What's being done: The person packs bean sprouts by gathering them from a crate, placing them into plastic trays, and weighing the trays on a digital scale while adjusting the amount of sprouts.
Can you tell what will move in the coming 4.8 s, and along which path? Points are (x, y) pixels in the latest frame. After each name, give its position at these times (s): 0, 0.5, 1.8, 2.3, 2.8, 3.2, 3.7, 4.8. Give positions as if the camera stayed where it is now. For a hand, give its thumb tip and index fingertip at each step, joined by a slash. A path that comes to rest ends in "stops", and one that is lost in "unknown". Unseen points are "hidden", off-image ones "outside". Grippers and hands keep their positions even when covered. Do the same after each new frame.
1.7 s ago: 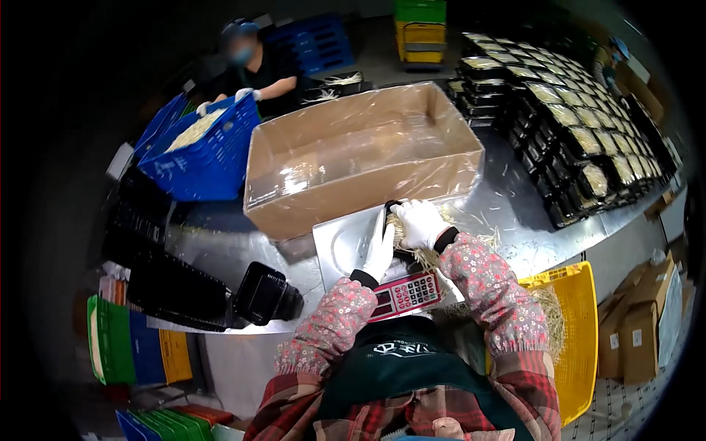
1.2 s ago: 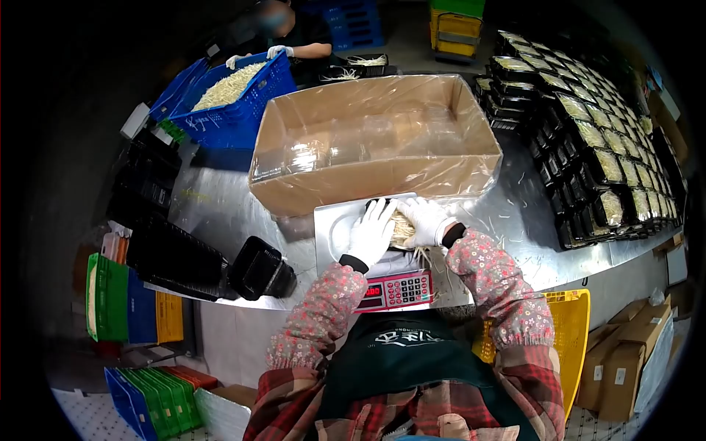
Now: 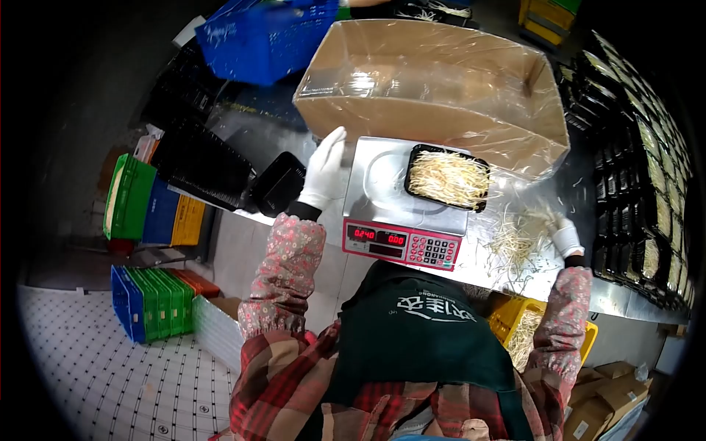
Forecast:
clear plastic lid: hidden hidden hidden hidden hidden hidden (517, 102) (455, 178)
left hand: (340, 146)/(343, 133) (432, 162)/(428, 133) (458, 192)/(461, 160) (417, 200)/(399, 151) (456, 184)/(456, 167) (458, 199)/(459, 155) (457, 185)/(462, 156) (424, 152)/(422, 138)
right hand: (547, 223)/(551, 214) (470, 176)/(468, 158) (501, 188)/(503, 186) (457, 180)/(456, 166) (441, 176)/(467, 158) (500, 104)/(515, 90) (533, 99)/(534, 103) (490, 173)/(494, 163)

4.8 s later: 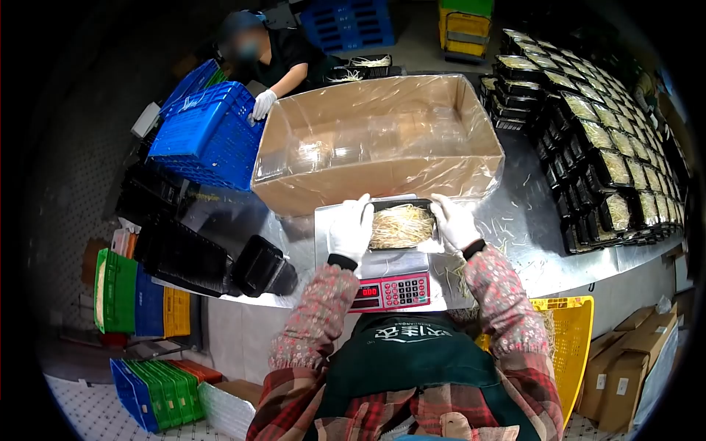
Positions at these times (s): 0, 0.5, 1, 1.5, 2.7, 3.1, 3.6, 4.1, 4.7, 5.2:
black plastic tray: (403, 225) (399, 225) (400, 226) (401, 227) (388, 217) (414, 231) (631, 209) (630, 207) hidden hidden
black plastic tray: (257, 265) (257, 265) (257, 265) (257, 265) (257, 265) (257, 265) (257, 265) (257, 265) (258, 263) (264, 219)
clear plastic lid: (403, 223) (399, 224) (400, 225) (401, 226) (387, 216) (416, 230) (633, 206) (632, 203) hidden hidden
handful of bean sprouts: (402, 226) (399, 227) (399, 227) (401, 228) (384, 220) (416, 233) (633, 206) (632, 203) hidden hidden
left hand: (369, 209)/(365, 197) (365, 212)/(367, 210) (366, 211)/(365, 207) (366, 213)/(370, 212) (381, 236)/(396, 240) (391, 240)/(396, 250) (348, 203)/(335, 190) (480, 280)/(489, 258) (276, 275)/(266, 269) (272, 229)/(269, 232)
right hand: (433, 207)/(435, 197) (422, 200)/(422, 203) (421, 202)/(422, 205) (422, 200)/(424, 202) (360, 208)/(369, 192) (442, 223)/(439, 217) (636, 223)/(635, 228) (600, 240)/(596, 236) (487, 282)/(497, 267) (486, 276)/(492, 272)

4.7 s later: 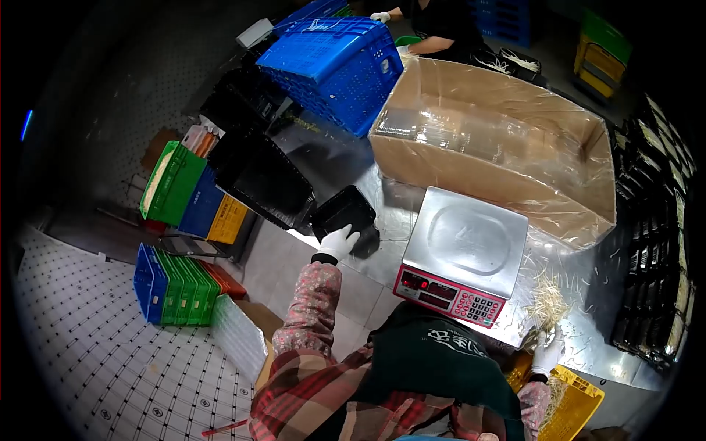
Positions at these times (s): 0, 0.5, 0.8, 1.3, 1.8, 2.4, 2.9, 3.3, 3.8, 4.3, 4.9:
black plastic tray: (343, 215) (377, 178) (574, 289) (565, 288) stops
left hand: (358, 236)/(349, 225) (383, 192)/(377, 193) (551, 300)/(560, 302) (550, 398)/(560, 392) (520, 415)/(546, 407) (542, 390)/(543, 384) (500, 425)/(499, 414) (489, 427)/(482, 415) (503, 419)/(500, 409) (517, 407)/(511, 398) (490, 420)/(482, 407)
right hand: (543, 335)/(559, 325) (549, 330)/(554, 329) (522, 344)/(530, 340) outside (516, 431)/outside (533, 421)/(539, 424) (495, 436)/(487, 437) (494, 437)/(483, 440) (484, 439)/(490, 439) outside (495, 438)/outside

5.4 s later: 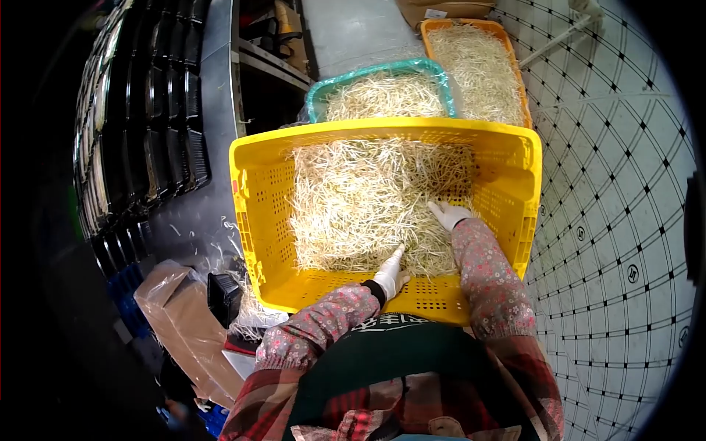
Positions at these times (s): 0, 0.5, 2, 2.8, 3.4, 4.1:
clump of bean sprouts: (432, 243) (432, 250) (457, 185) (440, 189) stops
left hand: (404, 244)/(397, 253) (403, 239)/(403, 248) (415, 192)/(441, 193) (346, 230)/(358, 226) (303, 253)/(310, 243) (286, 273)/(289, 261)
right hand: (430, 204)/(444, 205) (427, 214)/(433, 216) (426, 239)/(459, 203) (468, 175)/(486, 165) (437, 264)/(417, 259) (450, 261)/(461, 232)

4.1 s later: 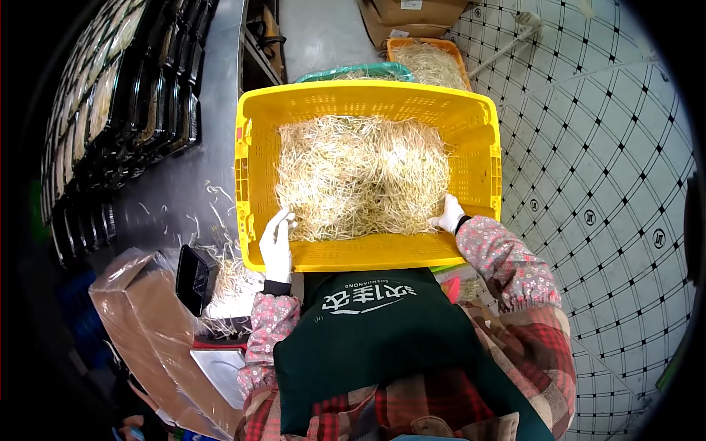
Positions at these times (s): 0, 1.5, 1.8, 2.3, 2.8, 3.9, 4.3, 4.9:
left hand: (283, 222)/(285, 211) (292, 206)/(280, 215) (297, 189)/(276, 206) (310, 183)/(317, 179) (305, 182)/(299, 175) (314, 159)/(313, 161) (314, 207)/(291, 193) (336, 221)/(317, 187)
right hand: (428, 222)/(434, 197) (411, 143)/(415, 119) (333, 176)/(346, 132) (334, 173)/(341, 162) (367, 153)/(378, 141) (324, 165)/(332, 144) (355, 129)/(366, 109) (343, 221)/(341, 180)

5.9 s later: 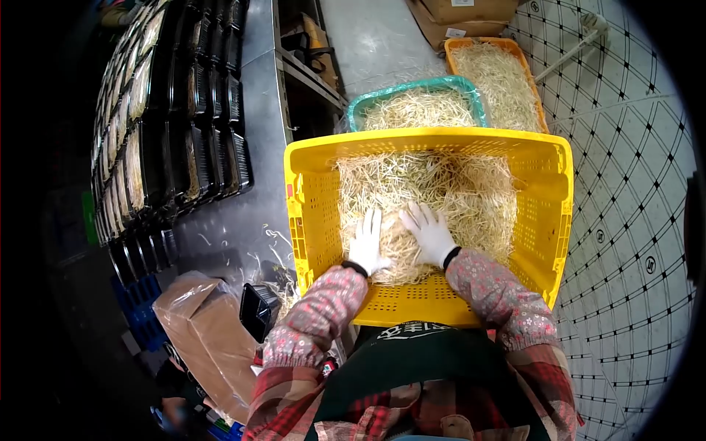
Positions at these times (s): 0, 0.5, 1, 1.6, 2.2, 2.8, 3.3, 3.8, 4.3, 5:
black plastic tray: (259, 311) (259, 311) (259, 311) (259, 311) (259, 311) (259, 311) (261, 295) (236, 373) (261, 408) (266, 412)
handful of bean sprouts: hidden hidden hidden hidden (378, 252) (379, 225) (384, 231) (310, 293) (260, 411) (266, 408)
left hand: (389, 262)/(376, 211) (373, 252)/(365, 233) (391, 238)/(382, 181) (399, 244)/(398, 214) (348, 243)/(347, 229) (241, 337)/(234, 338) (261, 318)/(264, 316) (232, 378)/(223, 374) (264, 414)/(255, 408) (271, 416)/(259, 414)
right hand: (417, 252)/(404, 211) (441, 199)/(433, 179) (424, 241)/(405, 181) (448, 193)/(442, 177) (396, 273)/(394, 215) (394, 242)/(395, 193) (398, 244)/(396, 196) (339, 299)/(299, 256) (264, 412)/(244, 412) (257, 413)/(236, 411)

